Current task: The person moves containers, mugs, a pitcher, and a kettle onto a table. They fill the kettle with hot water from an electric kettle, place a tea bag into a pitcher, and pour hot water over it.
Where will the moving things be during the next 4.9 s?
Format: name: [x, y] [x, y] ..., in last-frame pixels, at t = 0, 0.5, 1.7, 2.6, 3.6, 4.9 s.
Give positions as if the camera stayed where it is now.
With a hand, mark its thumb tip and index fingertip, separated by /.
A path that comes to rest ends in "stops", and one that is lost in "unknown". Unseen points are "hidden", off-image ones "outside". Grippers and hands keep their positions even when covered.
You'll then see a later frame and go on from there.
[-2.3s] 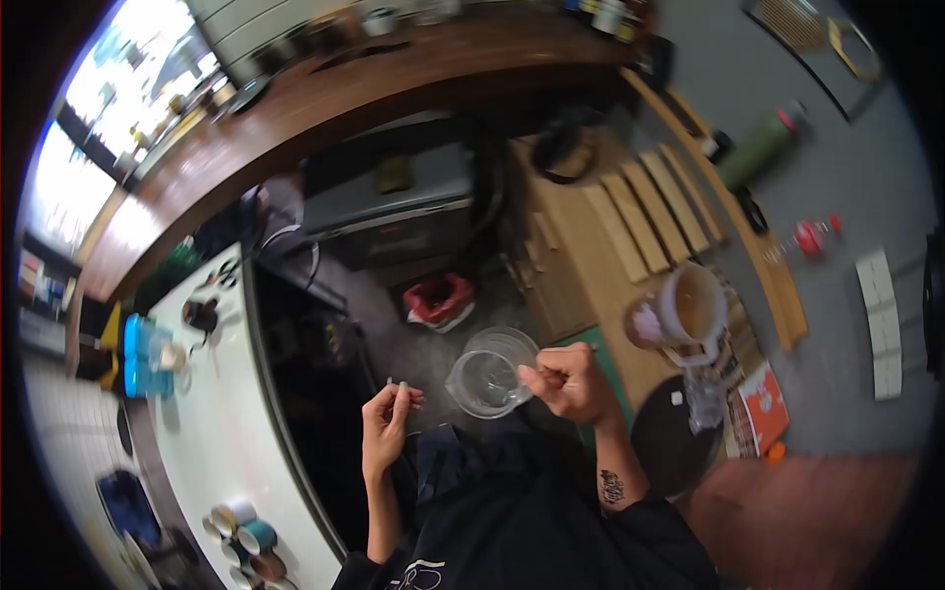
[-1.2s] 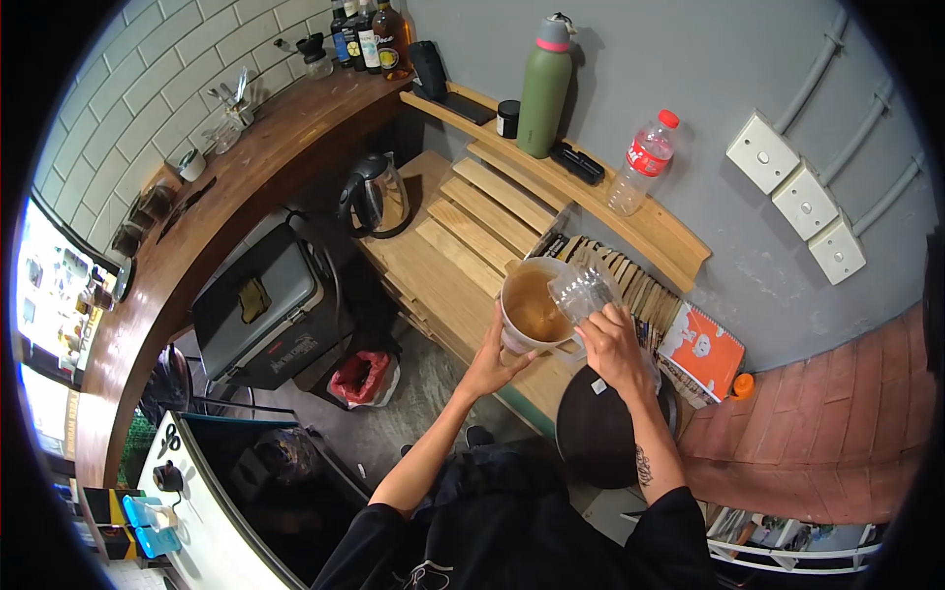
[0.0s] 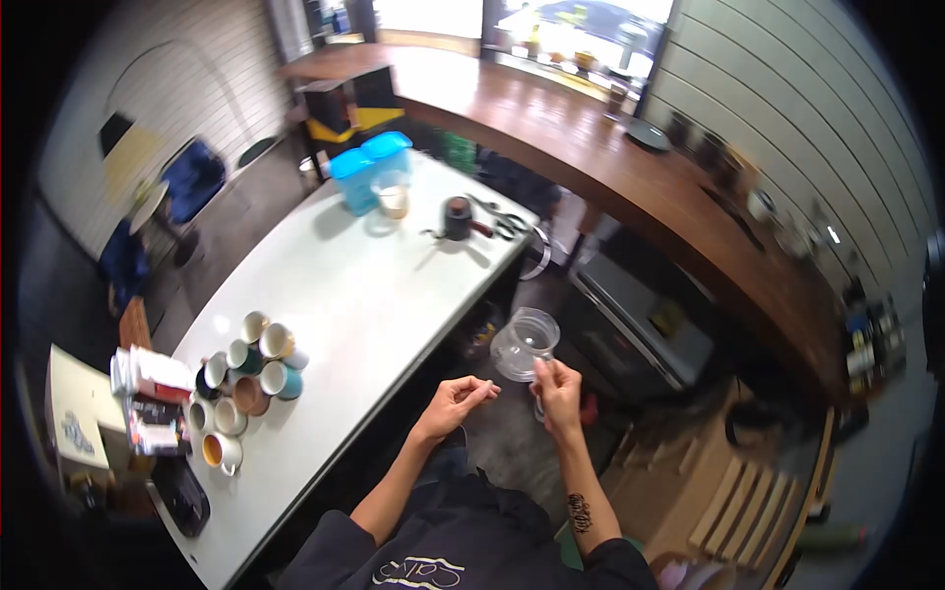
clear glass jug: [524, 344] [403, 309] [389, 287] [385, 271] stops
small black gooseneck kettle: [458, 220] [458, 220] [458, 220] [458, 220] [461, 226] [569, 244]
round black lid with wooden knob: [458, 209] [458, 209] [458, 208] [508, 225] [480, 256] [480, 256]
left hand: [488, 387]/[496, 392] [381, 330]/[384, 319] [404, 303]/[366, 284] [397, 286]/[356, 258] [462, 233]/[471, 241] [558, 253]/[565, 269]
right hand: [537, 360]/[541, 381] [423, 307]/[425, 332] [457, 214]/[459, 194] [501, 223]/[515, 223] [499, 295]/[508, 284] [705, 458]/[701, 455]

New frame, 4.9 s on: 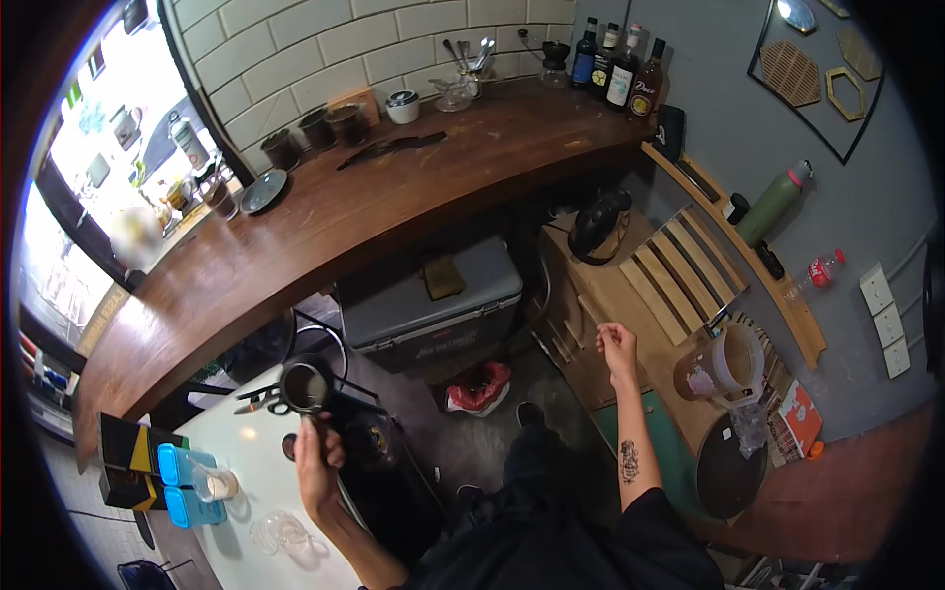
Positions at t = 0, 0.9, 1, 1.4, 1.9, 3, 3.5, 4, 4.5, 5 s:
small black gooseneck kettle: [306, 386] [540, 280] [541, 278] [541, 278] [546, 267] [534, 280] [528, 271] [462, 307] [387, 400] [383, 430]
steel and black electric kettle: [600, 224] [607, 213] [608, 212] [607, 214] [605, 213] [605, 221] [615, 218] [557, 272] [466, 394] [455, 403]
left hand: [305, 422]/[325, 417] [525, 292]/[537, 312] [526, 290]/[538, 311] [527, 290]/[539, 309] [532, 280]/[544, 298] [519, 294]/[533, 311] [519, 287]/[531, 303] [446, 330]/[468, 345] [385, 415]/[410, 424] [383, 444]/[407, 448]
right hand: [602, 326]/[596, 328] [585, 227]/[589, 227] [586, 224]/[586, 230] [589, 229]/[588, 234] [602, 232]/[602, 238] [618, 240]/[617, 244] [642, 243]/[645, 249] [608, 284]/[615, 277] [514, 383]/[521, 382] [490, 388]/[493, 384]

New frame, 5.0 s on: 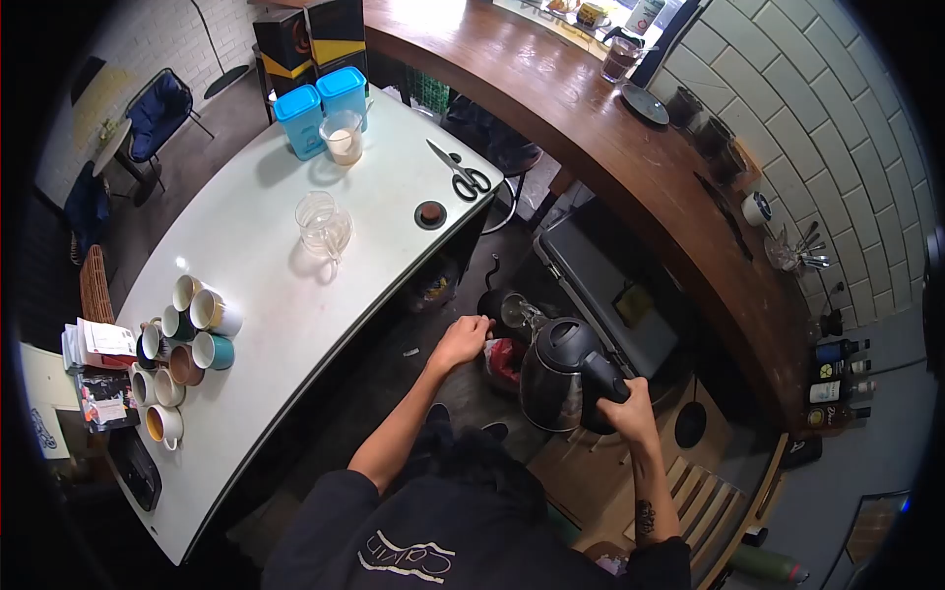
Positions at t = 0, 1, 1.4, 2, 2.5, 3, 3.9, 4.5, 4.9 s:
small black gooseneck kettle: [505, 310] [524, 311] [532, 313] [545, 315] [551, 315] [560, 317] [578, 327] [589, 333] [608, 344]
steel and black electric kettle: [565, 373] [610, 369] [626, 370] [637, 370] [646, 371] [645, 374] [642, 379] [728, 413] [735, 430]
left hand: [486, 313]/[487, 336] [504, 311]/[504, 337] [509, 310]/[512, 338] [519, 316]/[524, 345] [525, 315]/[532, 342] [533, 320]/[543, 340] [549, 327]/[555, 353] [565, 333]/[568, 353] [586, 342]/[585, 364]
right hand: [600, 402]/[603, 403] [643, 387]/[648, 390] [656, 383]/[662, 386] [668, 379]/[677, 381] [674, 380]/[682, 382] [673, 384]/[679, 387] [659, 411]/[664, 416] [716, 447]/[713, 456] [720, 452]/[715, 457]

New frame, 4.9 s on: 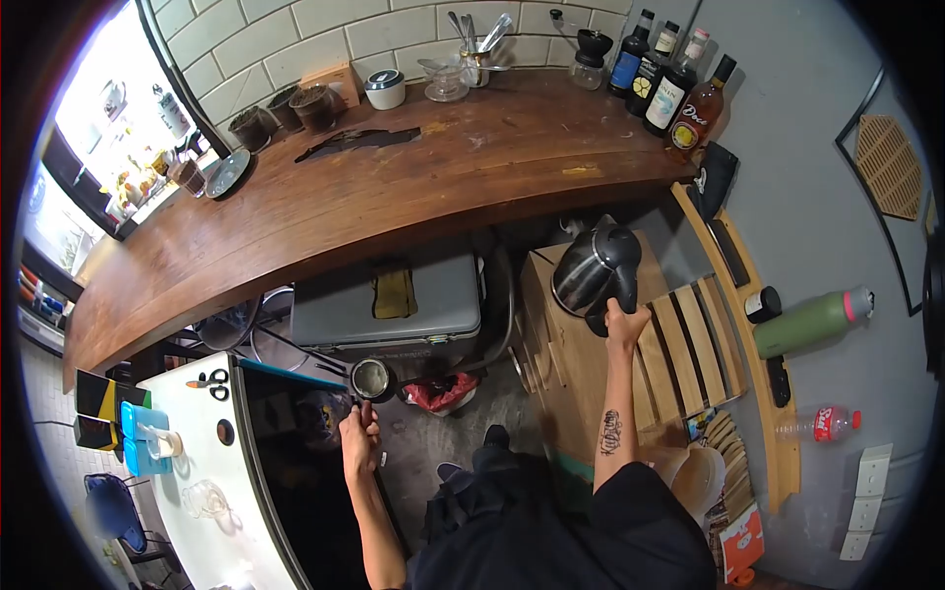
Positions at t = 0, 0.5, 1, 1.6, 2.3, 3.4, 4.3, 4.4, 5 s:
small black gooseneck kettle: [372, 379] [386, 381] [387, 385] [370, 394] [253, 445] [210, 464] [213, 460] [205, 464] [202, 465]
round black lid with wooden knob: [224, 431] [224, 431] [224, 431] [224, 431] [224, 431] [191, 459] [197, 463] [199, 462] [202, 457]
left hand: [352, 403]/[372, 416] [364, 404]/[385, 417] [367, 410]/[388, 424] [351, 417]/[375, 433] [246, 466]/[266, 477] [211, 483]/[225, 489] [217, 481]/[230, 484] [218, 479]/[230, 484] [214, 510]/[222, 505]
right hand: [612, 301]/[611, 311] [610, 298]/[610, 309] [608, 294]/[608, 301] [596, 298]/[633, 295] [261, 400]/[263, 394] [192, 468]/[183, 456] [208, 477]/[199, 464] [215, 488]/[200, 463] [222, 496]/[200, 452]

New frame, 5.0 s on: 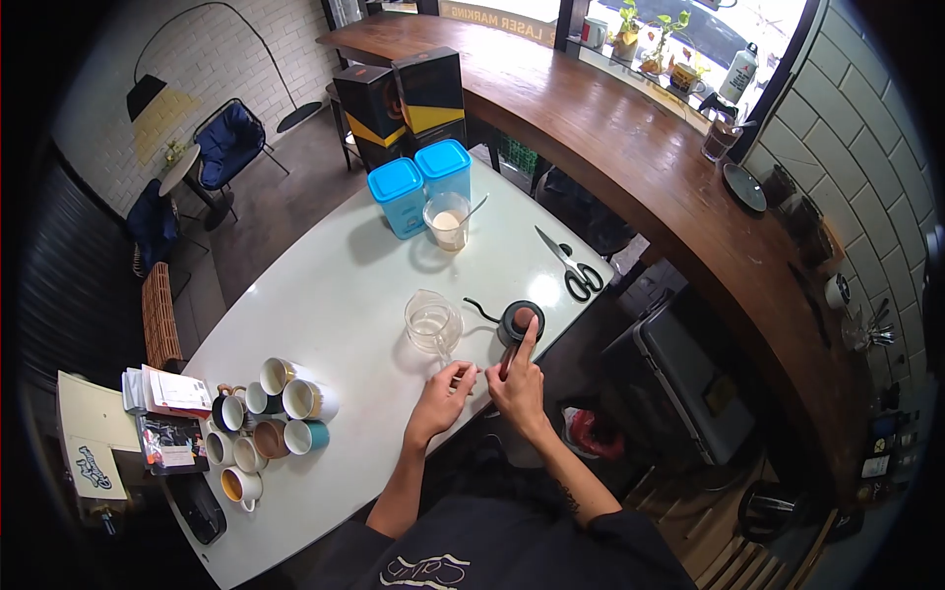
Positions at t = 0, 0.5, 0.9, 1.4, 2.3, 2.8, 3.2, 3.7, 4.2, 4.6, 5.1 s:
small black gooseneck kettle: [520, 324] [520, 319] [544, 332] [675, 448] outside outside outside outside stops
round black lid with wooden knob: [524, 317] [524, 309] [555, 325] [704, 455] outside outside outside outside stops
left hand: [475, 370]/[478, 369] [453, 354]/[438, 354] [474, 361]/[466, 359] [573, 410]/[573, 414] outside outside outside outside outside outside outside
right hand: [493, 366]/[543, 321] [529, 354]/[532, 302] [555, 365]/[566, 318] [677, 484]/[721, 460] outside outside outside outside outside outside outside

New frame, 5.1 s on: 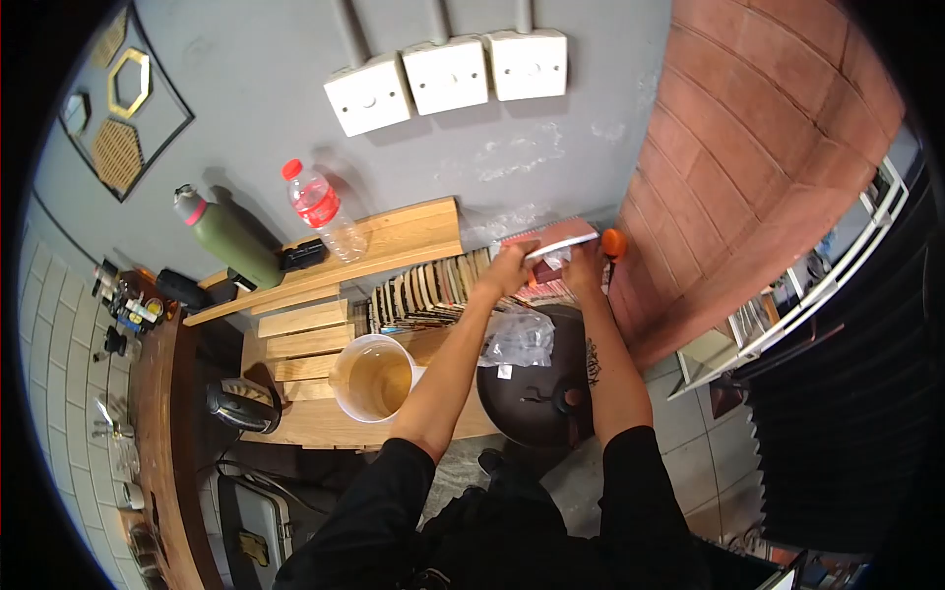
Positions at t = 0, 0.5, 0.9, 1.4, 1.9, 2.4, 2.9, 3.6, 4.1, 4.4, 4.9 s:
orange spiral notebook: [549, 239] [549, 235] [551, 240] [546, 262] stops
white tea bag: [558, 258] [561, 249] [635, 244] [603, 303] [425, 430] [374, 389] [396, 382] stops
left hand: [540, 257]/[538, 242] [536, 251]/[534, 236] [539, 256]/[537, 238] [538, 299]/[533, 273] [417, 476]/[414, 471] [367, 475]/[360, 465] [370, 471]/[369, 461] [436, 450]/[438, 448] [445, 402]/[436, 385] [443, 407]/[446, 401] [449, 411]/[425, 389]
right hand: [563, 259]/[571, 241] [565, 244]/[569, 241] [643, 249]/[643, 248] [623, 295]/[626, 297] [436, 423]/[436, 418] [380, 374]/[382, 376] [433, 365]/[425, 351] [570, 400]/[576, 382] [561, 433]/[577, 393] [566, 424]/[579, 388] [568, 423]/[579, 387]

